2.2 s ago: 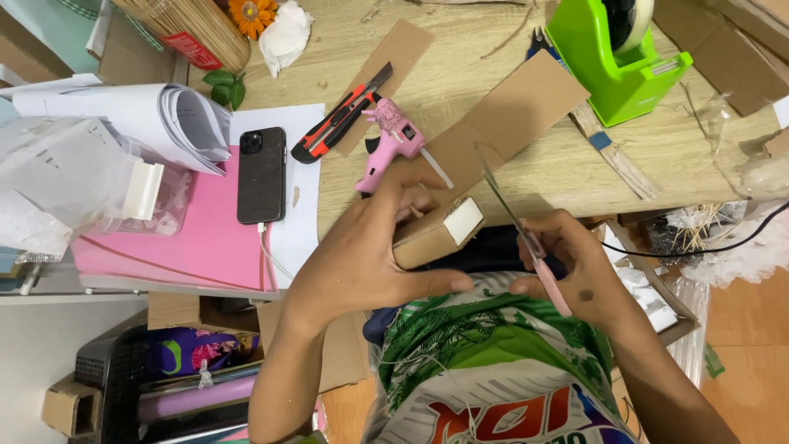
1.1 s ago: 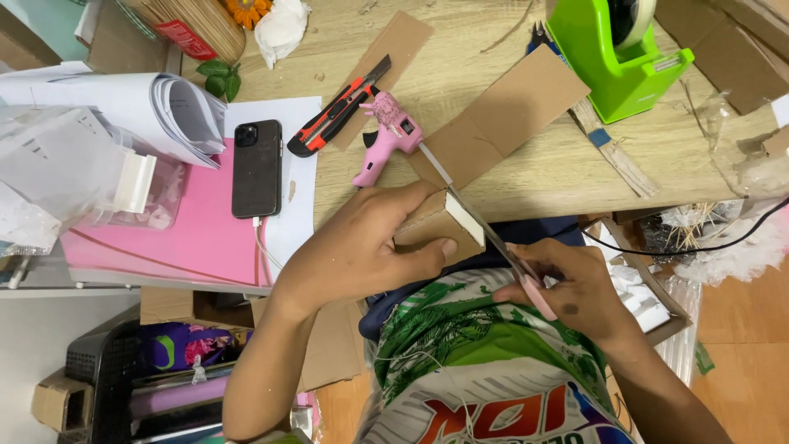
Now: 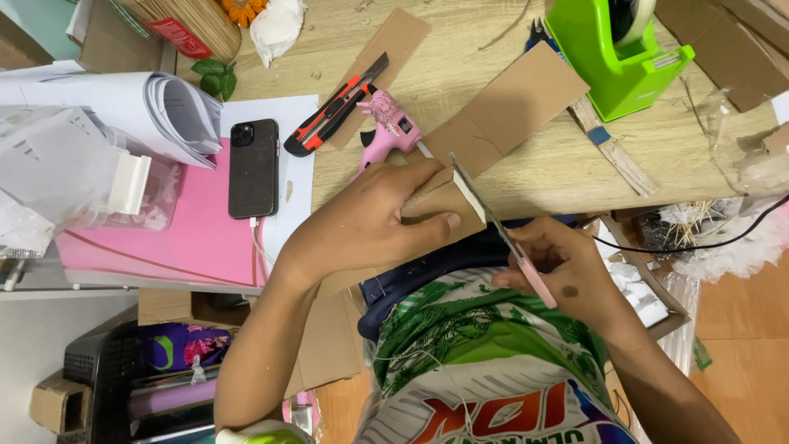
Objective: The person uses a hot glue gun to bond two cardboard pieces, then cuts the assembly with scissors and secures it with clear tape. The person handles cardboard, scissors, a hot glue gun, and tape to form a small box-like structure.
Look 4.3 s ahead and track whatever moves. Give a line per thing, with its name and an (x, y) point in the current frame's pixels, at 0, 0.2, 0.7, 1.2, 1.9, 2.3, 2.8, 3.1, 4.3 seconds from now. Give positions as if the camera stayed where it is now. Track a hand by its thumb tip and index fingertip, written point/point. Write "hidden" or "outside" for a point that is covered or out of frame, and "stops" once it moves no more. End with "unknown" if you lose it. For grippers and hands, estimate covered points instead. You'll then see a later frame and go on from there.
long narrow cardboard box: (417, 222) (420, 222) (423, 219) (431, 212) (424, 203) (424, 208) (422, 206) (419, 207) (405, 229)
pink-handled scissors: (508, 239) (515, 249) (512, 243) (535, 232) (522, 230) (513, 232) (509, 231) (509, 228) (523, 240)
left hand: (452, 219)/(419, 211) (460, 215)/(452, 197) (463, 214)/(425, 211) (475, 255)/(457, 176) (455, 238)/(461, 161) (457, 239)/(459, 175) (452, 231)/(455, 171) (444, 233)/(451, 173) (442, 211)/(461, 184)
right hand: (496, 284)/(508, 250) (505, 295)/(513, 256) (495, 283)/(506, 246) (512, 280)/(533, 233) (503, 282)/(518, 229) (497, 280)/(514, 233) (489, 276)/(508, 232) (490, 273)/(512, 231) (501, 275)/(517, 232)

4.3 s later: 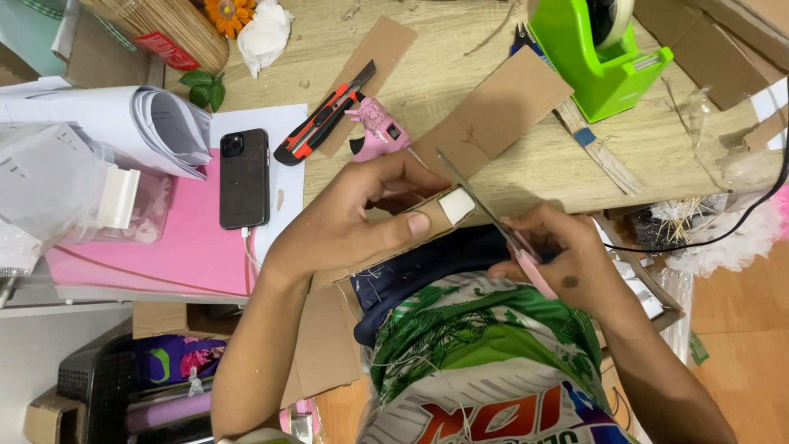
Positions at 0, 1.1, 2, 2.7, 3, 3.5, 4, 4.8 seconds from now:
long narrow cardboard box: (392, 237) (421, 242) (418, 216) (543, 219) (690, 207) (650, 219) (602, 190) (599, 195)
pink-handled scissors: (513, 243) (505, 146) stops
green tape dispenser: (594, 53) (594, 53) (594, 53) (594, 53) (610, 31) (639, 37) stops
strip of clear tape: hidden hidden hidden hidden hidden hidden outside (598, 115)
left hand: (428, 218)/(447, 190) (368, 175)/(389, 119) (357, 167)/(399, 137) (508, 163)/(503, 127) (658, 101)/(614, 54) (617, 44)/(614, 75) (612, 13)/(597, 53) (599, 152)/(598, 174)
right hand: (493, 278)/(507, 235) (441, 251)/(427, 210) (523, 173)/(532, 173) (537, 214)/(540, 217) (705, 191)/outside (676, 149)/(694, 110) (617, 103)/(635, 51) (622, 109)/(639, 57)

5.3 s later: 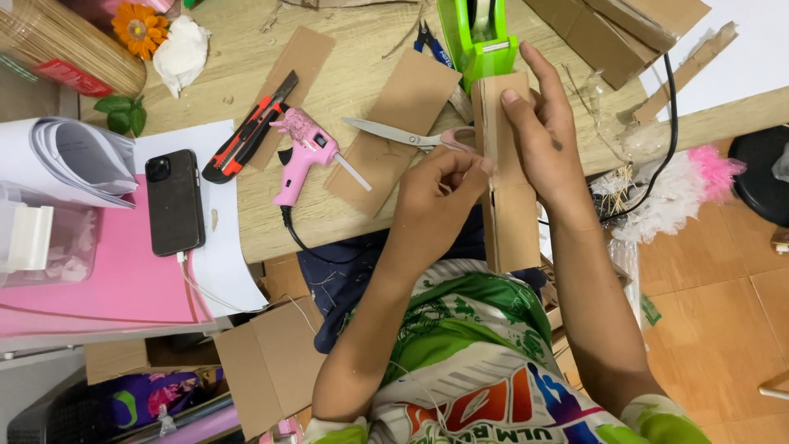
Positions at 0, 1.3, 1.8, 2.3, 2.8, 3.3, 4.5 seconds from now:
long narrow cardboard box: (508, 173) (467, 121) (446, 71) (449, 89) (444, 93) (449, 118) (476, 125)
strip of clear tape: (485, 130) (459, 119) (465, 122) (461, 141) (449, 149) (451, 163) (466, 170)
left hand: (488, 163)/(488, 184) (458, 143)/(467, 159) (463, 145)/(467, 168) (458, 175)/(468, 180) (449, 175)/(455, 186) (453, 194)/(423, 149) (472, 203)/(456, 178)
right hand: (509, 94)/(520, 45) (495, 184)/(502, 120) (480, 102)/(478, 57) (487, 137)/(483, 81) (468, 152)/(480, 95) (469, 182)/(480, 126) (487, 191)/(493, 127)

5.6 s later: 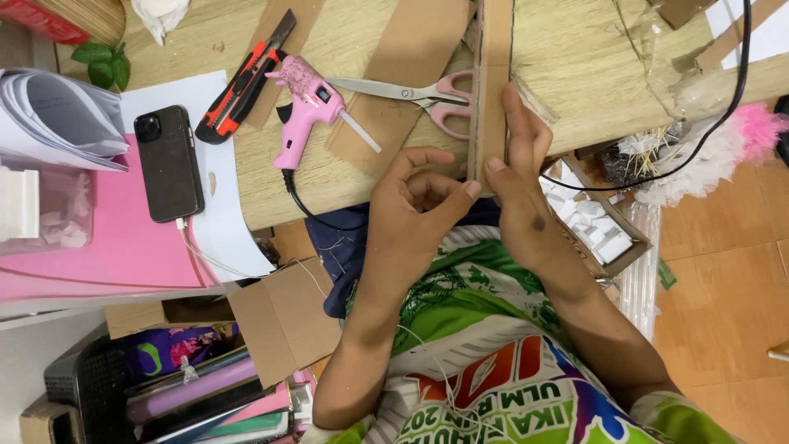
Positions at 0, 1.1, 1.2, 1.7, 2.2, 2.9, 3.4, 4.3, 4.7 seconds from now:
strip of clear tape: (476, 146) (478, 147) (476, 148) (483, 143) (493, 142) (490, 149) stops
left hand: (479, 184)/(458, 162) (477, 142)/(482, 163) (478, 139)/(482, 163) (480, 160)/(489, 183) (493, 176)/(499, 202) (491, 186)/(491, 213) stops
right hand: (489, 164)/(506, 87) (496, 161)/(512, 90) (491, 163)/(510, 90) (496, 168)/(510, 91) (512, 157)/(524, 83) (521, 156)/(524, 89) (518, 166)/(520, 97) (513, 170)/(527, 93) (511, 173)/(523, 96)

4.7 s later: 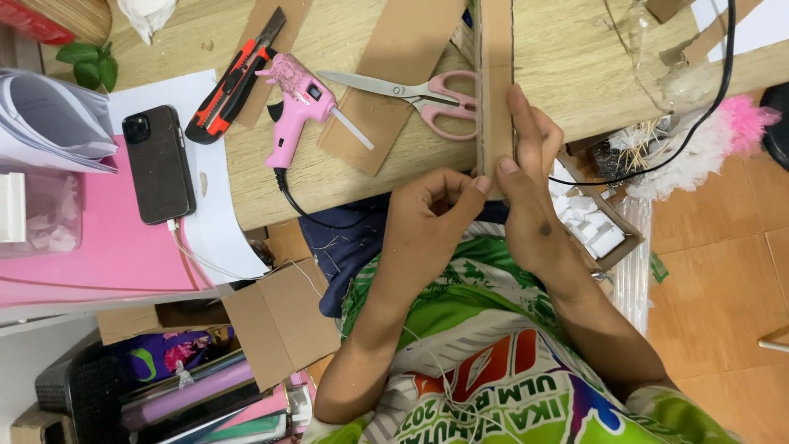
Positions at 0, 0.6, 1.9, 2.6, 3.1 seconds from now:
left hand: (483, 178)/(482, 207) (481, 181)/(483, 209) (493, 178)/(480, 143) (495, 182)/(492, 158) (492, 185)/(491, 155)
right hand: (503, 166)/(515, 89) (504, 165)/(514, 89) (509, 171)/(545, 95) (556, 65)/(541, 25) outside

